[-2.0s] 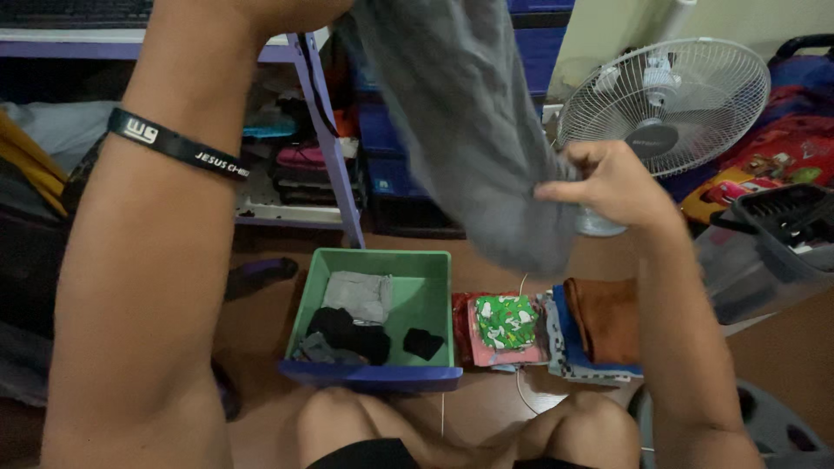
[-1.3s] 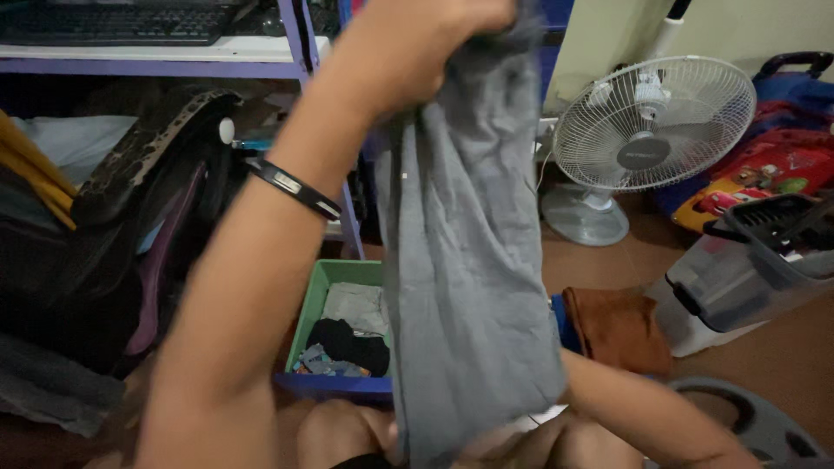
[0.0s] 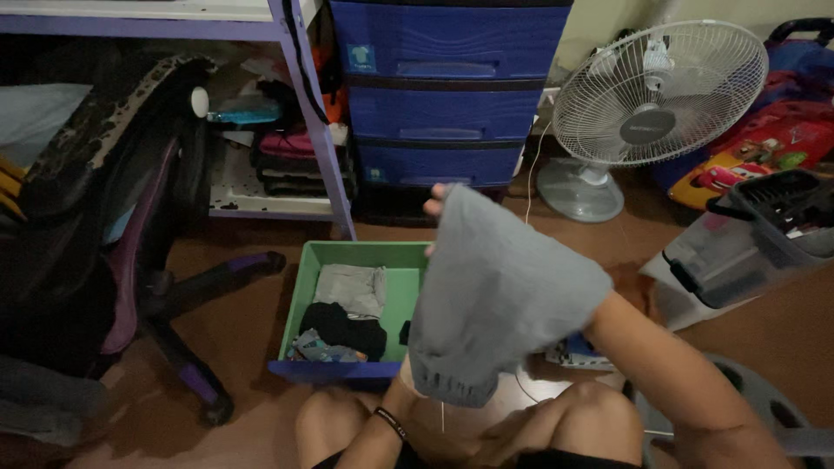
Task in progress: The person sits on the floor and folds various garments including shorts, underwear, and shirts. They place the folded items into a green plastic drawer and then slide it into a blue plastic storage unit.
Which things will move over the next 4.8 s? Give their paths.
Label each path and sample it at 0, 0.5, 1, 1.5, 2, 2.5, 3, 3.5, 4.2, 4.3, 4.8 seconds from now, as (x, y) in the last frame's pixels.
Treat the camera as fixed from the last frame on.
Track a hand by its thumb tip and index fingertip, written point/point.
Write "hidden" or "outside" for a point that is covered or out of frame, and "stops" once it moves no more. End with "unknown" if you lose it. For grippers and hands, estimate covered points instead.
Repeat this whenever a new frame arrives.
blue-grey pants: (495, 293) (478, 329) (482, 318) (463, 352) (517, 304) (497, 317) (515, 334) stops
light grey pants with striped patch: (352, 289) (352, 289) (352, 289) (352, 289) (352, 289) (352, 289) (352, 289) (372, 283) (424, 252) (419, 216) (410, 181)
left hand: (450, 348)/(464, 336) (450, 360)/(471, 349) (438, 356)/(467, 342) (416, 342)/(438, 324) (472, 300)/(497, 293) (451, 318)/(449, 303) (390, 317)/(391, 302) (358, 271)/(352, 268) (441, 140)/(445, 100) (426, 107)/(428, 64) (320, 57)/(341, 39)
right hand: (479, 238)/(432, 207) (462, 257)/(420, 227) (476, 293)/(458, 261) (443, 374)/(431, 360) (530, 334)/(532, 325) (538, 355)/(543, 350) (506, 330)/(486, 311) (464, 398)/(437, 342) (436, 273)/(439, 253) (442, 268)/(442, 263) (478, 254)/(466, 248)

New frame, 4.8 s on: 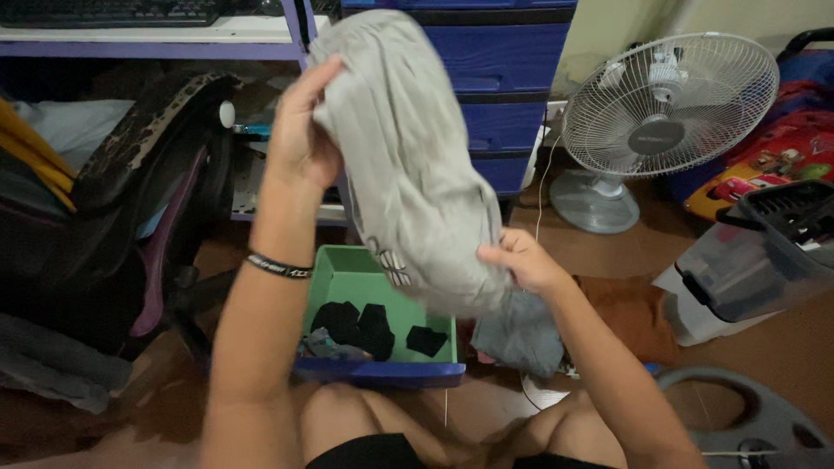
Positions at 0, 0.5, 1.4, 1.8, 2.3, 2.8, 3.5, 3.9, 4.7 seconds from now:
light grey pants with striped patch: (410, 176) (478, 257) (483, 223) (471, 221) (476, 238) (465, 216) (418, 258) (469, 289) (509, 320)
left hand: (331, 65)/(351, 50) (426, 203)/(422, 158) (451, 214)/(449, 174) (433, 194)/(430, 169) (442, 189)/(435, 177) (418, 173)/(420, 163) (414, 195)/(411, 181) (477, 250)/(479, 232) (490, 329)/(485, 311)
right hand: (480, 250)/(470, 245) (503, 233)/(489, 224) (519, 185)/(541, 157) (502, 210)/(508, 150) (529, 183)/(533, 180) (527, 178)/(547, 165) (491, 275)/(485, 278) (527, 299)/(485, 288) (536, 311)/(539, 283)

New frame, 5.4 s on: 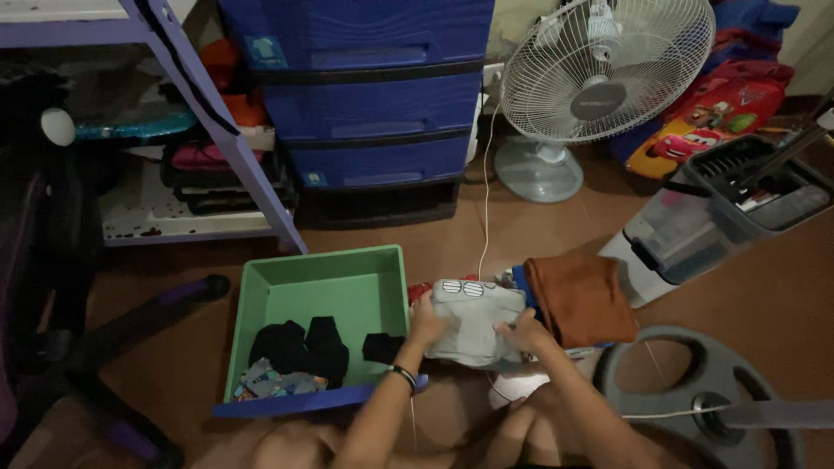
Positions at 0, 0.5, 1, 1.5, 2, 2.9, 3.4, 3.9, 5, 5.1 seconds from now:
grey Minecraft print pants: (276, 382) (276, 382) (276, 382) (276, 382) (270, 392) (289, 348) (321, 325) (345, 337) (352, 314) (352, 321)
left hand: (457, 316)/(429, 283) (453, 321)/(417, 294) (383, 321)/(383, 300) (283, 363)/(265, 330) (275, 364)/(270, 348) (323, 300)/(336, 287) (334, 287)/(351, 273) (368, 308)/(356, 270) (263, 168)/(265, 139) (266, 166)/(257, 145)
right hand: (494, 323)/(528, 308) (492, 303)/(522, 277) (487, 324)/(481, 291) (482, 325)/(472, 291) (401, 363)/(381, 343) (349, 352)/(367, 275) (382, 324)/(386, 281) (391, 304)/(398, 259) (472, 137)/(477, 121) (478, 130)/(490, 108)

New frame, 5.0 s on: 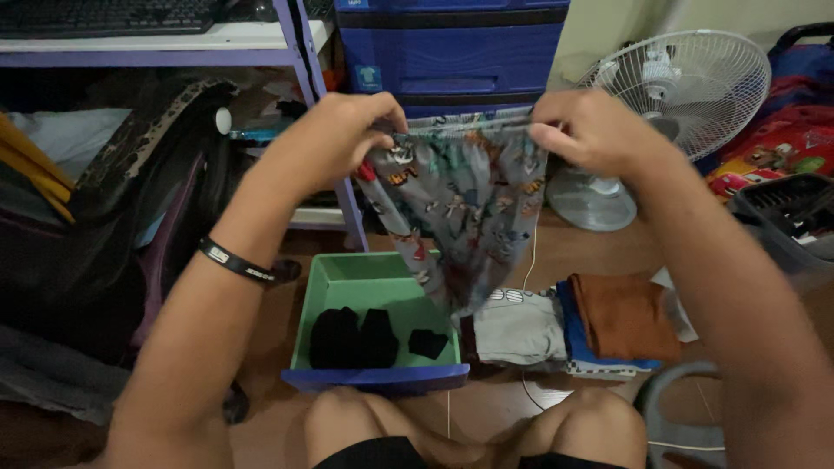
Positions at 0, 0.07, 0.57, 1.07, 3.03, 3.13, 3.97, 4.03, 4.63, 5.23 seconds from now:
grey Minecraft print pants: (459, 208) (461, 208) (462, 189) (450, 215) (420, 146) (411, 137) (409, 276) (422, 287) (419, 226) (445, 220)
left hand: (390, 144)/(396, 125) (395, 141)/(392, 127) (374, 86)/(340, 80) (442, 98)/(443, 107) unknown
right hand: (535, 140)/(539, 131) (540, 134)/(550, 120) (583, 77)/(579, 57) (485, 180)/(469, 145) (511, 128)/(507, 115) (498, 143)/(498, 111) (456, 155)/(448, 163) (455, 158)/(452, 166) (491, 187)/(479, 196) (501, 183)/(512, 149)

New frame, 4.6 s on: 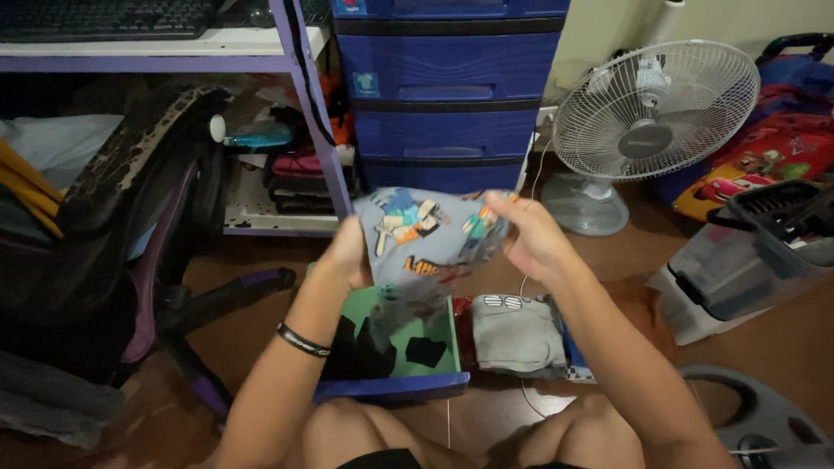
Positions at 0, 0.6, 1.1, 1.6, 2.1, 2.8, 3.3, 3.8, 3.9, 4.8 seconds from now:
grey Minecraft print pants: (424, 245) (449, 238) (467, 249) (538, 303) (518, 332) (523, 337) stops
black pants with white tag: (358, 350) (358, 350) (358, 350) (358, 350) (358, 350) (358, 350) (355, 349) (407, 257) (413, 248) (439, 229)
left hand: (389, 201)/(424, 210) (412, 197)/(384, 162) (441, 218)/(439, 184) (512, 251)/(506, 241) (493, 328)/(499, 315) (456, 339)/(457, 317) (351, 354)/(340, 338) (398, 261)/(405, 241) (405, 241)/(413, 224) (370, 172)/(366, 140)
right hand: (492, 199)/(479, 207) (503, 195)/(512, 159) (525, 209)/(524, 173) (597, 253)/(605, 238) (552, 313)/(555, 298) (505, 347)/(505, 302) (482, 342)/(472, 319) (417, 300)/(433, 239) (421, 280)/(438, 212) (522, 177)/(539, 145)

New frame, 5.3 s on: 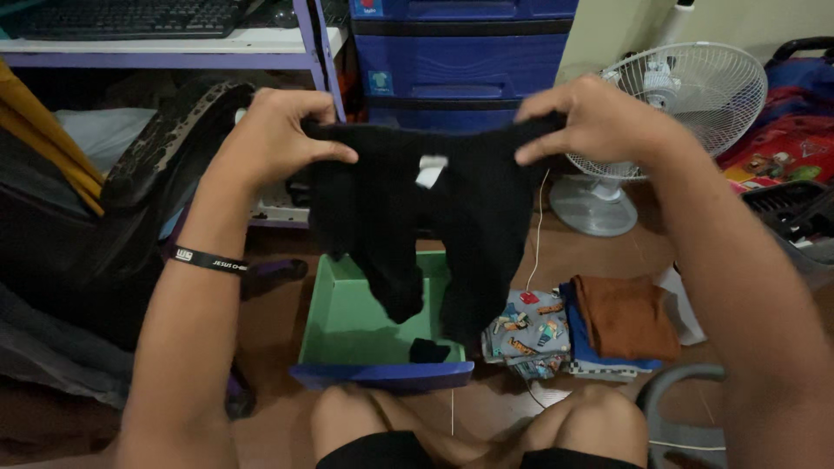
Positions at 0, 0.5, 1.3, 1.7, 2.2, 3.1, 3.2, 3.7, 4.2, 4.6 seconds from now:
black pants with white tag: (427, 202) (433, 210) (417, 205) (426, 197) (416, 225) (408, 181) (409, 181) (418, 184) (420, 172) (429, 191)
left hand: (349, 159)/(311, 135) (352, 163)/(310, 154) (325, 168)/(335, 140) (364, 157)/(313, 143) (332, 184)/(381, 185) (378, 111)/(436, 78) (383, 103)/(440, 76) (376, 104)/(440, 72) (352, 78)/(410, 51) (387, 68)/(449, 50)
right hand: (525, 157)/(527, 128) (545, 142)/(527, 134) (490, 198)/(469, 179) (497, 141)/(514, 123) (472, 142)/(498, 126) (429, 215)/(430, 182) (434, 219)/(437, 193) (463, 212)/(470, 179) (477, 213)/(480, 191) (495, 218)/(470, 201)

